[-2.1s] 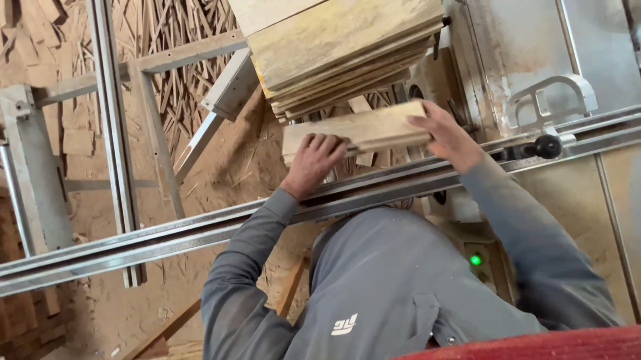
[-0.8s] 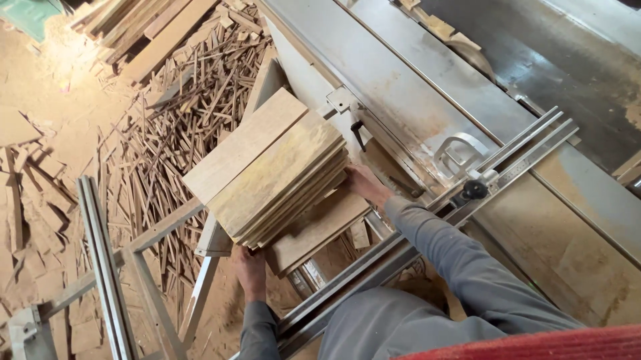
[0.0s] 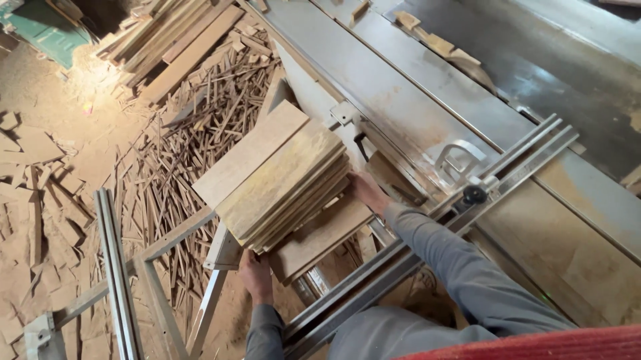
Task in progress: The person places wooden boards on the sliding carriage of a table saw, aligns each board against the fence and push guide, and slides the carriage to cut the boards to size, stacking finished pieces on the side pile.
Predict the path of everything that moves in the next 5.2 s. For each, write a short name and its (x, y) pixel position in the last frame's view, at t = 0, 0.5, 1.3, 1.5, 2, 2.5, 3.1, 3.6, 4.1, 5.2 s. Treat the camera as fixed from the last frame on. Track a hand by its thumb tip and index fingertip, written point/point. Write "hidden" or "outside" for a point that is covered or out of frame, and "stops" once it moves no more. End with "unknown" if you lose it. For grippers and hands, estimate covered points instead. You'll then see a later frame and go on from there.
small bundle of tan wooden boards: hidden hidden outside outside outside outside (582, 175) (462, 56) (460, 134) (508, 155)
metal flip stop with loop handle: (461, 162) (461, 162) (461, 162) (461, 162) (461, 162) (461, 162) (461, 162) (450, 164) (490, 212) (485, 176)
left hand: (264, 253)/(256, 252) (315, 263)/(304, 269) (424, 287)/(402, 283) (424, 280)/(401, 278) (448, 268)/(424, 266) (474, 270)/(450, 265) (567, 222)/(559, 192) (419, 129)/(410, 85) (436, 164)/(436, 129) (459, 181)/(470, 163)
right hand: (344, 173)/(335, 177) (419, 250)/(418, 232) outside outside outside outside (551, 286)/(555, 264) (444, 178)/(453, 153) (514, 247)/(510, 242) (521, 180)/(506, 177)

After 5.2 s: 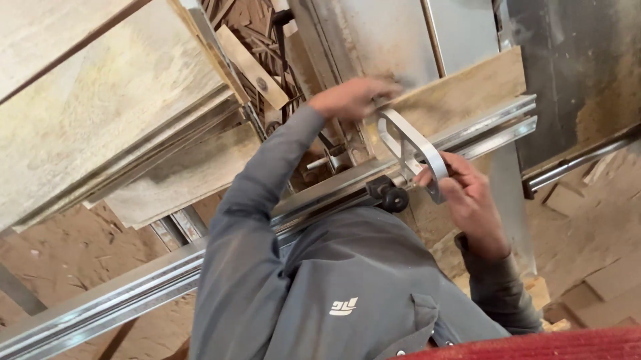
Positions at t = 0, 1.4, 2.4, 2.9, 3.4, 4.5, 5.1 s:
small bundle of tan wooden boards: (451, 103) (452, 102) (431, 101) (442, 99) (440, 84) (428, 34) (448, 87)
metal flip stop with loop handle: (412, 152) (453, 194) stops
metal sliding saw carriage with fence: (456, 135) (456, 135) (456, 135) (469, 133) (464, 118) (469, 76) (489, 134)
left hand: (384, 115)/(407, 93) (373, 132)/(399, 97) (407, 92)/(404, 79) (399, 88)/(394, 75) (393, 79)/(386, 68) (401, 31)/(397, 19) (420, 87)/(425, 78)
right hand: (445, 176)/(432, 159) (499, 82)/(509, 67) (440, 113)/(463, 93) (415, 136)/(417, 135) (410, 120)/(413, 122) (394, 77)/(401, 82) (417, 124)/(423, 126)

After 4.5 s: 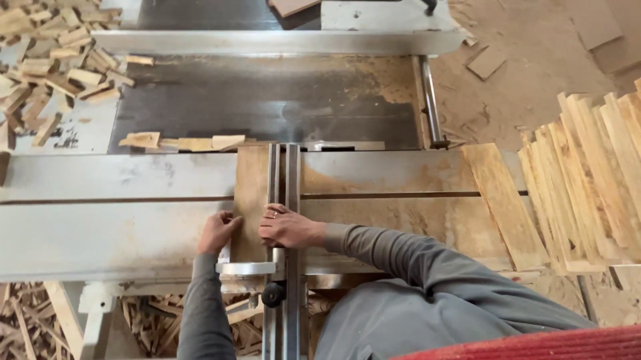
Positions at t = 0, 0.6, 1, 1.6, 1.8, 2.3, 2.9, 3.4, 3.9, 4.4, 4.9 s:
small bundle of tan wooden boards: (250, 203) (297, 197) (323, 190) (340, 164) (331, 175) (336, 184) (344, 169) (345, 168) (348, 183) (320, 189) (294, 181)
metal sliding saw carriage with fence: (283, 197) (336, 195) (377, 201) (377, 201) (377, 201) (377, 201) (377, 201) (377, 201) (374, 202) (348, 204) (321, 193)
left hand: (245, 214)/(238, 211) (294, 212)/(290, 202) (317, 203)/(309, 192) (301, 196)/(312, 179) (322, 206)/(314, 187) (330, 231)/(315, 205) (343, 212)/(325, 200) (341, 202)/(324, 205) (343, 212)/(328, 216) (315, 217)/(302, 222) (287, 206)/(276, 210)
right hand: (267, 244)/(274, 240) (315, 237)/(319, 230) (347, 214)/(346, 207) (350, 145)/(342, 144) (357, 166)/(343, 155) (341, 139)/(340, 131) (345, 136)/(348, 126) (348, 142)/(348, 123) (354, 220)/(352, 212) (323, 224)/(324, 216) (293, 214)/(296, 206)

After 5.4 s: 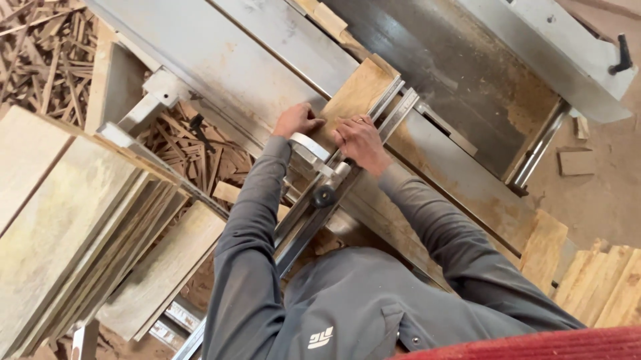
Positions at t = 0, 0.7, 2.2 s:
small bundle of tan wooden boards: (353, 104) (350, 114) (325, 127)
metal sliding saw carriage with fence: (371, 135) (368, 146) (350, 154)
left hand: (327, 121)/(313, 118) (322, 135)/(310, 132) (308, 131)/(301, 129)
right hand: (335, 132)/(338, 128) (337, 145)/(337, 141) (348, 99)/(358, 79)

